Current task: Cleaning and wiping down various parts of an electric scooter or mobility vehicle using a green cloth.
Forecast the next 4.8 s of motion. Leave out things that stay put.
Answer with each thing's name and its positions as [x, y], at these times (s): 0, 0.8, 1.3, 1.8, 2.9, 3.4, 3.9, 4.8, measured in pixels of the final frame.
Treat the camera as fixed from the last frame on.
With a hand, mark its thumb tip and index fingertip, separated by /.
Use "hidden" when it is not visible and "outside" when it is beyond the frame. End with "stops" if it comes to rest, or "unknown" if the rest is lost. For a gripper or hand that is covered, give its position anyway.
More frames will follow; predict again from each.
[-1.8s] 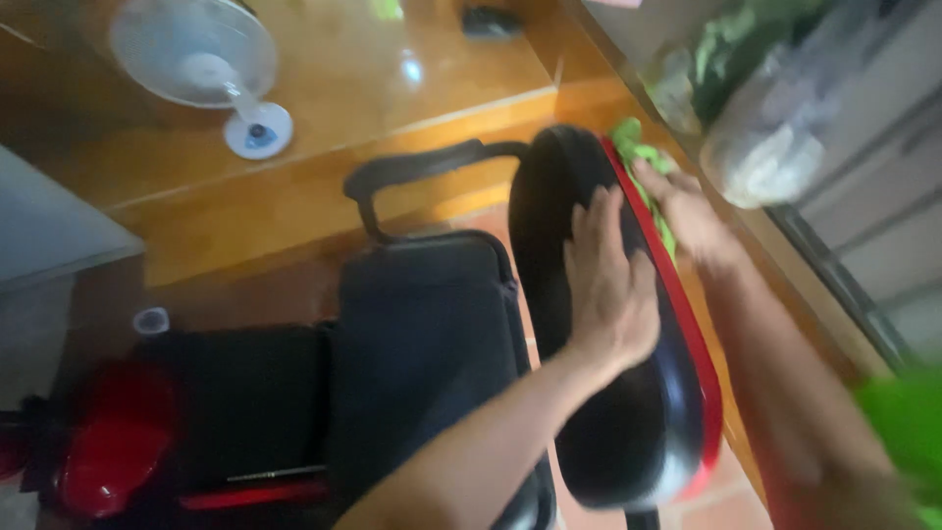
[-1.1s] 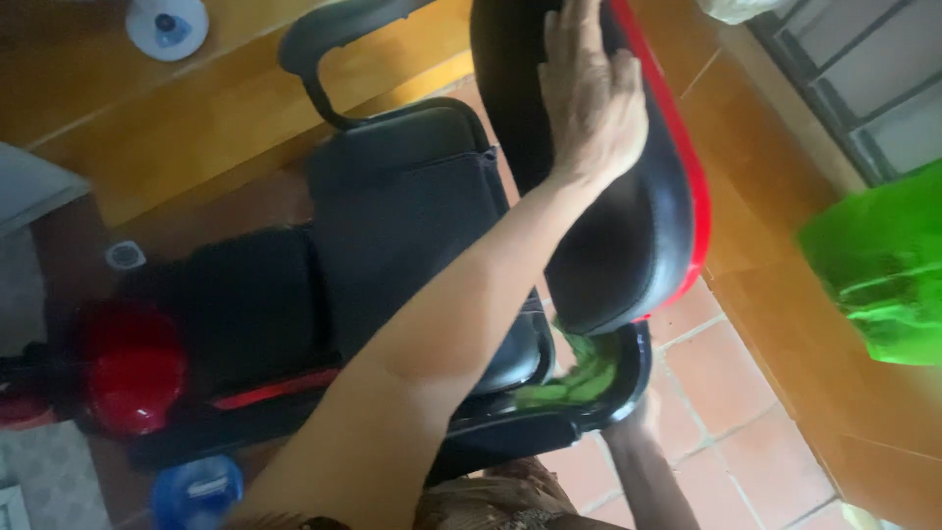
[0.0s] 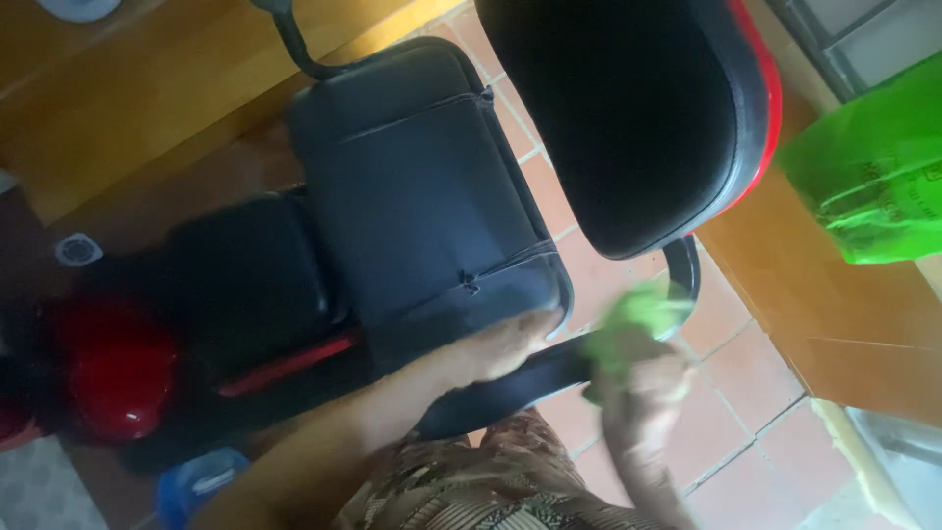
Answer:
green cleaning cloth: [633, 327] [474, 392] [468, 333] [285, 405] [367, 345] [348, 253] [383, 351] [270, 292]
left hand: [559, 315]/[554, 313] [363, 362]/[415, 360] [387, 400]/[380, 361] [271, 417]/[308, 374] [387, 352]/[366, 342] [388, 234]/[377, 215] [370, 310]/[392, 296] [183, 283]/[174, 284]
right hand: [612, 371]/[619, 361] [423, 436]/[401, 403] [448, 371]/[442, 329] [291, 449]/[273, 398] [543, 328]/[553, 317] [576, 321]/[576, 290] [361, 337]/[348, 264] [288, 338]/[239, 315]

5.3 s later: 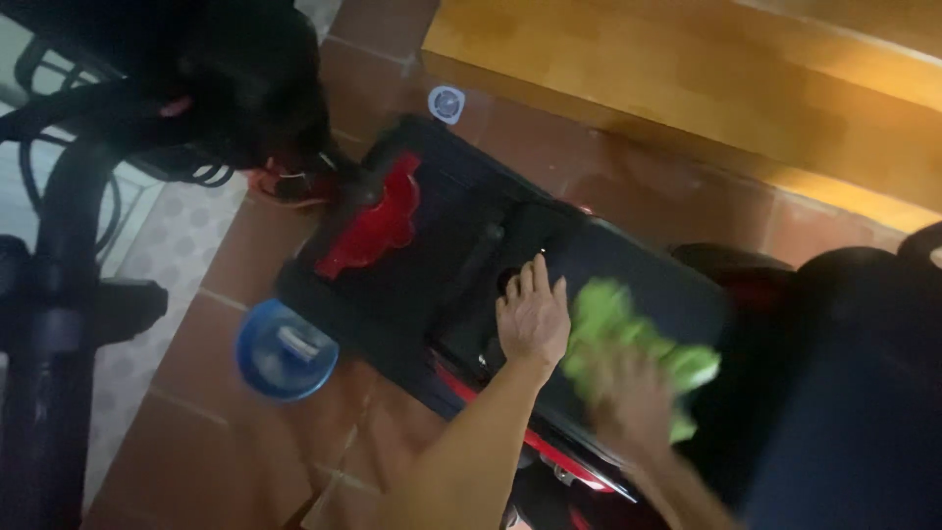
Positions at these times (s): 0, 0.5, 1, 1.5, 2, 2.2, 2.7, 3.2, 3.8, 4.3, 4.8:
green cleaning cloth: [633, 346] [650, 239] [696, 292] [692, 273] [710, 264] [710, 292] [826, 463] [890, 465] [854, 302] outside [936, 391]
left hand: [563, 279]/[534, 254] [565, 278]/[539, 248] [564, 276]/[536, 249] [559, 279]/[532, 252] [558, 279]/[532, 253] [559, 279]/[531, 252] [610, 319]/[582, 274] [833, 450]/[792, 380] [830, 458]/[790, 388] [831, 448]/[786, 377] [838, 441]/[798, 370]
right hand: [605, 394]/[592, 335] [620, 267]/[627, 218] [657, 310]/[674, 272] [656, 307]/[669, 265] [682, 296]/[713, 260] [681, 312]/[701, 294] [771, 516]/[786, 440] [873, 515]/[875, 460] [788, 310]/[815, 272] outside [853, 394]/[883, 373]

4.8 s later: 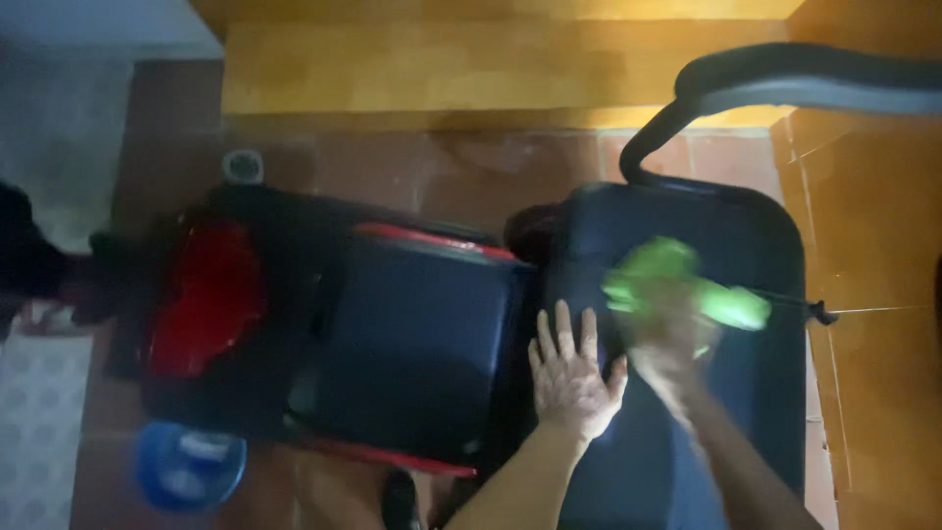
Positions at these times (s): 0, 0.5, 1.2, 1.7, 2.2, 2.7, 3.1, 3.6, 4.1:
green cleaning cloth: [677, 287] [806, 378] [777, 306] [693, 445] [665, 506] [575, 484] [633, 412] [597, 507] outside
left hand: [621, 359]/[581, 311] [622, 361]/[589, 311] [610, 351]/[586, 308] [610, 354]/[586, 312] [614, 356]/[588, 312] [583, 520]/[552, 429] [646, 468]/[644, 407] outside/[596, 513] outside/[512, 527]
right hand: [631, 313]/[642, 287] [761, 384]/[789, 351] [741, 325]/[768, 298] [690, 487]/[674, 453] outside/[657, 500] [628, 476]/[606, 415] [695, 454]/[688, 413] [704, 454]/[702, 419] [697, 439]/[695, 408]

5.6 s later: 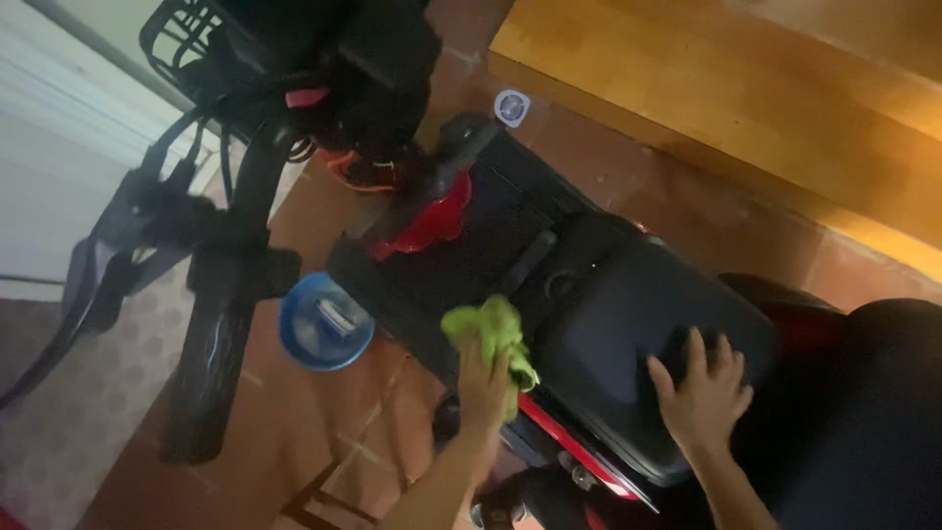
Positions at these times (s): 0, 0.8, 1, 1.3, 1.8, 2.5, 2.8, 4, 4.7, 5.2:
green cleaning cloth: [493, 336] [566, 242] [528, 275] [528, 265] [584, 195] [618, 217] [641, 261] [687, 287] [745, 316] [649, 453]
left hand: [506, 354]/[491, 332] [561, 245]/[557, 228] [514, 291]/[519, 268] [522, 281]/[528, 251] [592, 188]/[591, 172] [613, 219]/[620, 202] [646, 284]/[671, 271] [642, 277]/[616, 247] [642, 290]/[611, 255] [644, 287]/[611, 253]
right hand: [649, 368]/[691, 338] [636, 332]/[684, 311] [635, 330]/[682, 312] [635, 329]/[682, 311] [638, 321]/[687, 307] [644, 319]/[691, 304] [658, 320]/[702, 307] [678, 286]/[729, 260] [755, 301]/[781, 287] [670, 447]/[704, 457]

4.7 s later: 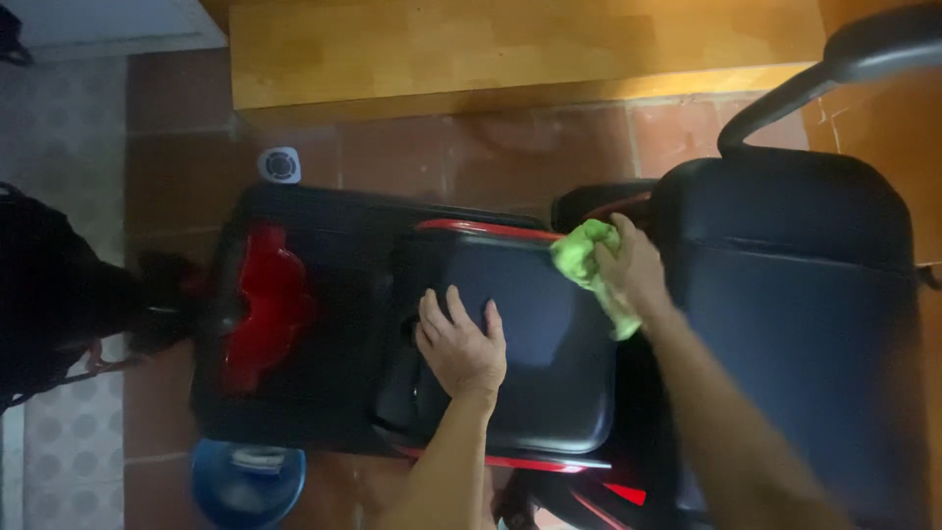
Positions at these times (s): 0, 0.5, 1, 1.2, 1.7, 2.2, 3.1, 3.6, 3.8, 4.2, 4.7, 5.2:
green cleaning cloth: [593, 268] [588, 434] [559, 417] [555, 428] [394, 411] [338, 465] outside outside outside outside outside outside
left hand: [492, 304]/[447, 286] [492, 300]/[447, 284] [483, 295]/[438, 278] [480, 306]/[438, 286] [296, 420]/[330, 391] outside/[124, 496] outside outside outside outside outside outside
right hand: [593, 253]/[607, 226] [600, 420]/[633, 406] [548, 432]/[576, 398] [536, 455]/[560, 413] [406, 457]/[370, 426] unknown

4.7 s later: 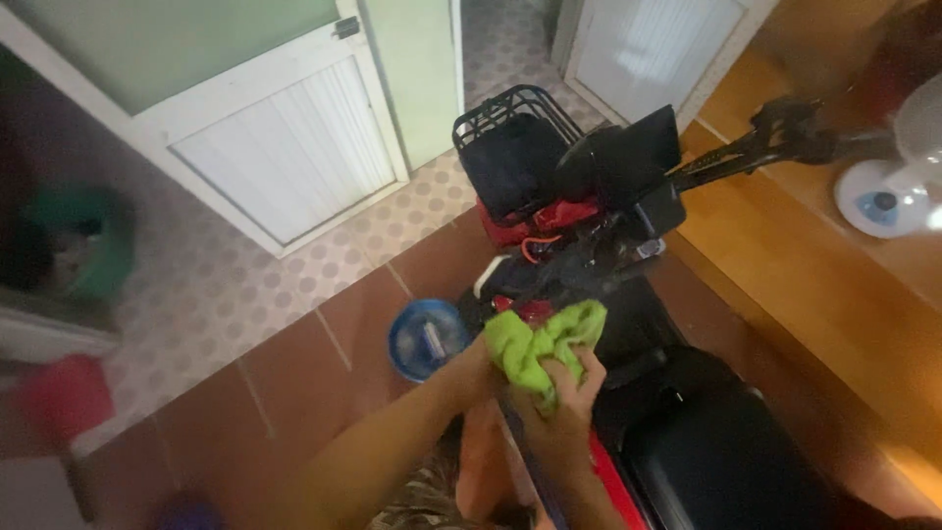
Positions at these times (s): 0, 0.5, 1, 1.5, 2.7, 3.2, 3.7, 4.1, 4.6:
green cleaning cloth: [542, 343] [586, 245] [673, 254] [624, 219] [611, 154] [618, 142] [749, 142] [781, 183] [792, 147]
left hand: [533, 367]/[539, 358] [533, 231]/[544, 215] [581, 157]/[578, 170] [618, 158]/[612, 173] [580, 99]/[597, 125] [595, 99]/[605, 119] [720, 86]/[729, 117] [755, 145]/[744, 122] [759, 154]/[746, 127]
right hand: [518, 384]/[541, 359] [576, 275]/[600, 248] [686, 220]/[684, 213] [643, 211]/[641, 209] [603, 164]/[624, 143] [626, 164]/[639, 135] [728, 163]/[749, 146] [787, 185]/[819, 176] [788, 158]/[814, 147]

